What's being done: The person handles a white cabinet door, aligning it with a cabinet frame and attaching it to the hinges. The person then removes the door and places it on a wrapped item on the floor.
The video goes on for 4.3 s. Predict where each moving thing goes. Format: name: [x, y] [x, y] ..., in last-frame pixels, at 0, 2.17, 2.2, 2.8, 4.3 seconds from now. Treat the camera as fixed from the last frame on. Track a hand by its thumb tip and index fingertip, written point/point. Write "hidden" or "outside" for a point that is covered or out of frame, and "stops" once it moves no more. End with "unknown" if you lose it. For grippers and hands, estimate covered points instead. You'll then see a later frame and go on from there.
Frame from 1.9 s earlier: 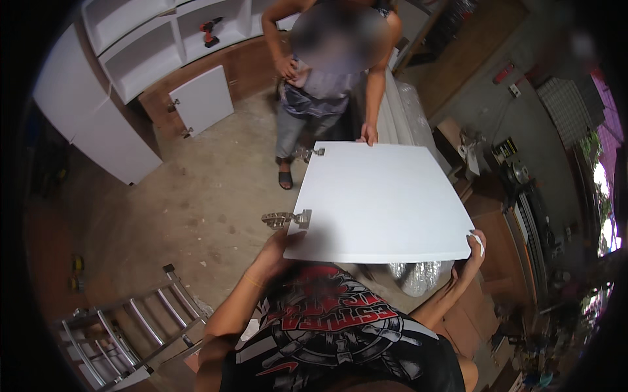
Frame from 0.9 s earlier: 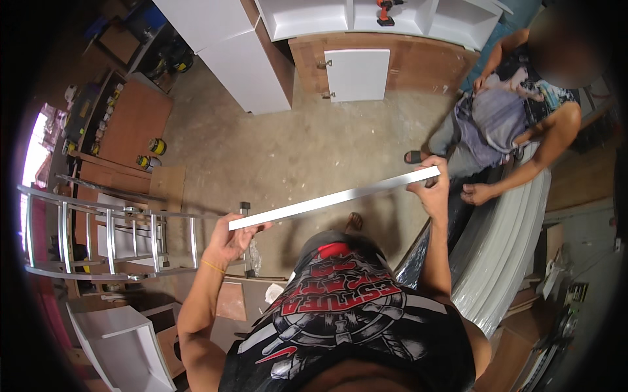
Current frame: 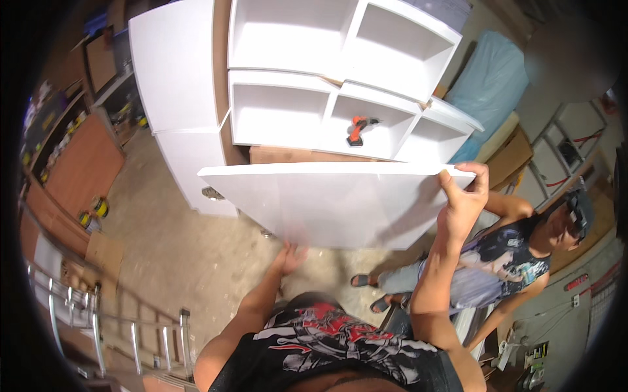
white cabinet door with hinges: [339, 204] [401, 50] [402, 49] [406, 51] [400, 45]
left hand: [287, 239]/[297, 237] [360, 96]/[352, 103] [361, 96]/[353, 103] [361, 92]/[355, 100] outside
right hand: [440, 170]/[460, 169] [462, 38]/[461, 40] [464, 38]/[463, 41] [468, 37]/[470, 40] [427, 99]/[423, 106]

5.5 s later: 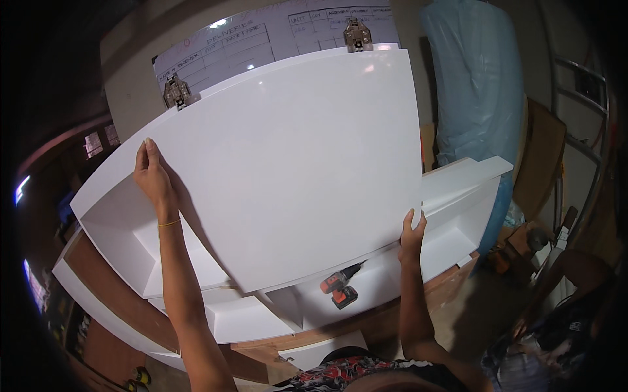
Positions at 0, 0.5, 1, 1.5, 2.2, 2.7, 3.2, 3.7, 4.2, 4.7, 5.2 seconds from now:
white cabinet door with hinges: [294, 167] [295, 170] [289, 181] [302, 270] outside outside outside [223, 307] [305, 181] [321, 166] [319, 157]
left hand: [149, 143]/[151, 141] [156, 138]/[160, 136] [137, 149]/[143, 142] [134, 310]/[137, 294] outside outside outside [216, 369]/[193, 358] [234, 261]/[220, 259] [241, 252]/[229, 254] [239, 254]/[228, 254]
right hand: [410, 212]/[419, 210] [412, 206]/[420, 207] [429, 211]/[430, 212] [465, 238]/[460, 224] [422, 321]/[411, 318] [227, 324]/[228, 324] [167, 379]/[176, 360] [366, 223]/[366, 218] [407, 76]/[404, 81] [397, 96]/[396, 109] [391, 116]/[404, 108]

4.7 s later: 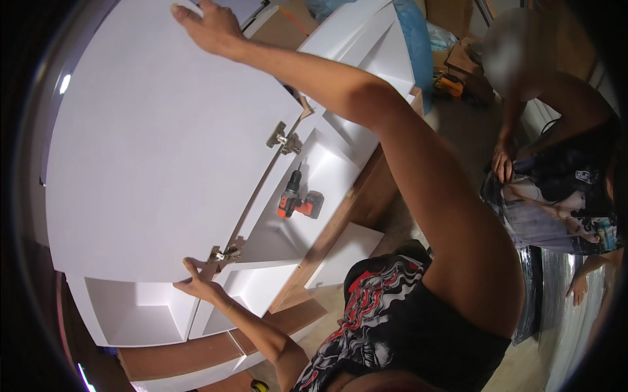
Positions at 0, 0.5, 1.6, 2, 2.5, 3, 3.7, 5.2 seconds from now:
white cabinet door with hinges: [162, 142] [156, 135] [152, 164] [152, 140] [155, 152] [168, 154] [154, 151] [166, 149]
left hand: [183, 259]/[181, 266] [185, 260]/[180, 265] [196, 241]/[179, 262] [197, 238]/[179, 260] [198, 250]/[178, 266] [199, 259]/[179, 258] stops
right hand: [173, 17]/[196, 21] [180, 38]/[198, 15] [205, 5]/outside outside outside [256, 17]/[264, 20] [253, 40]/[262, 40] [277, 39]/[282, 44]

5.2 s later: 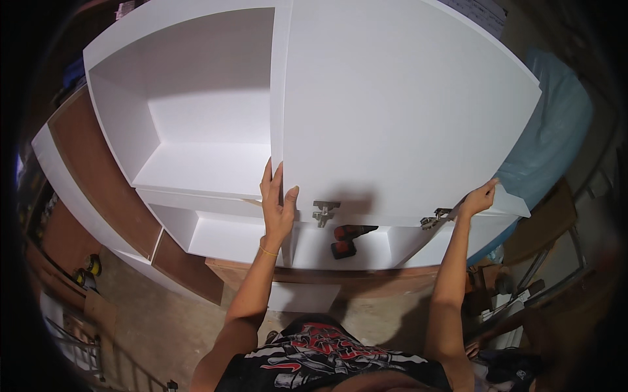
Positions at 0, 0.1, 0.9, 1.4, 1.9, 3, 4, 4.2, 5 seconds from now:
white cabinet door with hinges: [402, 118] [407, 116] [391, 113] [404, 102] [407, 103] [395, 107] [413, 116] [407, 116] [416, 111]
left hand: [296, 187]/[281, 165] [299, 188]/[284, 166] [293, 189]/[275, 165] [301, 188]/[288, 162] [304, 189]/[293, 164] [299, 189]/[285, 165] [285, 184]/[264, 163] [287, 184]/[266, 168] [283, 178]/[264, 167]
right hand: [496, 179]/[486, 177] [497, 182]/[489, 179] [490, 180]/[481, 176] [495, 178]/[489, 176] [497, 179]/[492, 177] [495, 182]/[491, 175] [483, 175]/[475, 172] [480, 180]/[471, 177] [477, 181]/[468, 184]

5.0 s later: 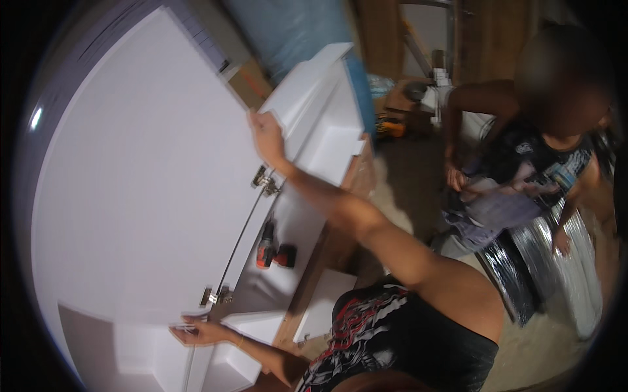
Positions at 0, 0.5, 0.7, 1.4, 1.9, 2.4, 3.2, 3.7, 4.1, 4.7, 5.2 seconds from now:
white cabinet door with hinges: [147, 176] [153, 176] [153, 176] [159, 175] [156, 168] [141, 210] [164, 217] [137, 199] [140, 202] [142, 198] [143, 186]
left hand: [182, 317]/[171, 326] [181, 319]/[170, 330] [181, 320]/[170, 332] [182, 326]/[170, 337] [173, 314]/[153, 331] [171, 310]/[153, 319] [163, 304]/[143, 316] [157, 309]/[139, 322] [158, 308]/[143, 315] [159, 308]/[143, 310] [162, 305]/[141, 308]
right hand: [252, 115]/[255, 124] [248, 117]/[249, 123] [247, 118]/[250, 125] [246, 123]/[248, 129] [258, 123]/[261, 130] [257, 154]/[260, 166] [237, 317]/[230, 303] [241, 105]/[255, 93] [244, 103]/[254, 97] [249, 97]/[253, 96] [254, 89]/[257, 85]

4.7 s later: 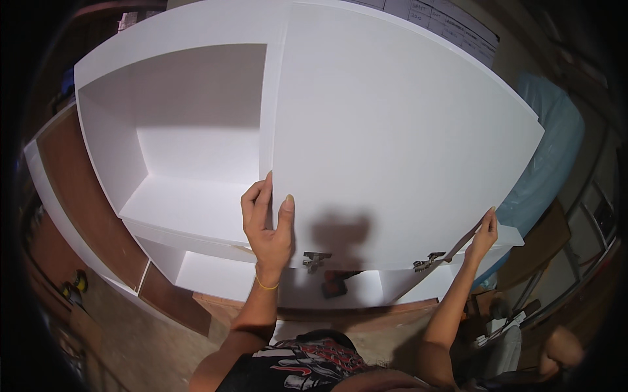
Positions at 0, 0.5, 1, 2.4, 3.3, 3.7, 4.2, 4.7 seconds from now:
white cabinet door with hinges: [397, 147] [406, 144] [425, 152] outside hidden hidden hidden hidden
left hand: [290, 200]/[273, 176] [297, 206]/[282, 176] [301, 209]/[288, 181] [270, 367]/[287, 359] outside unknown
right hand: [492, 210]/[487, 208] [498, 210]/[494, 206] [510, 213]/[502, 209] unknown

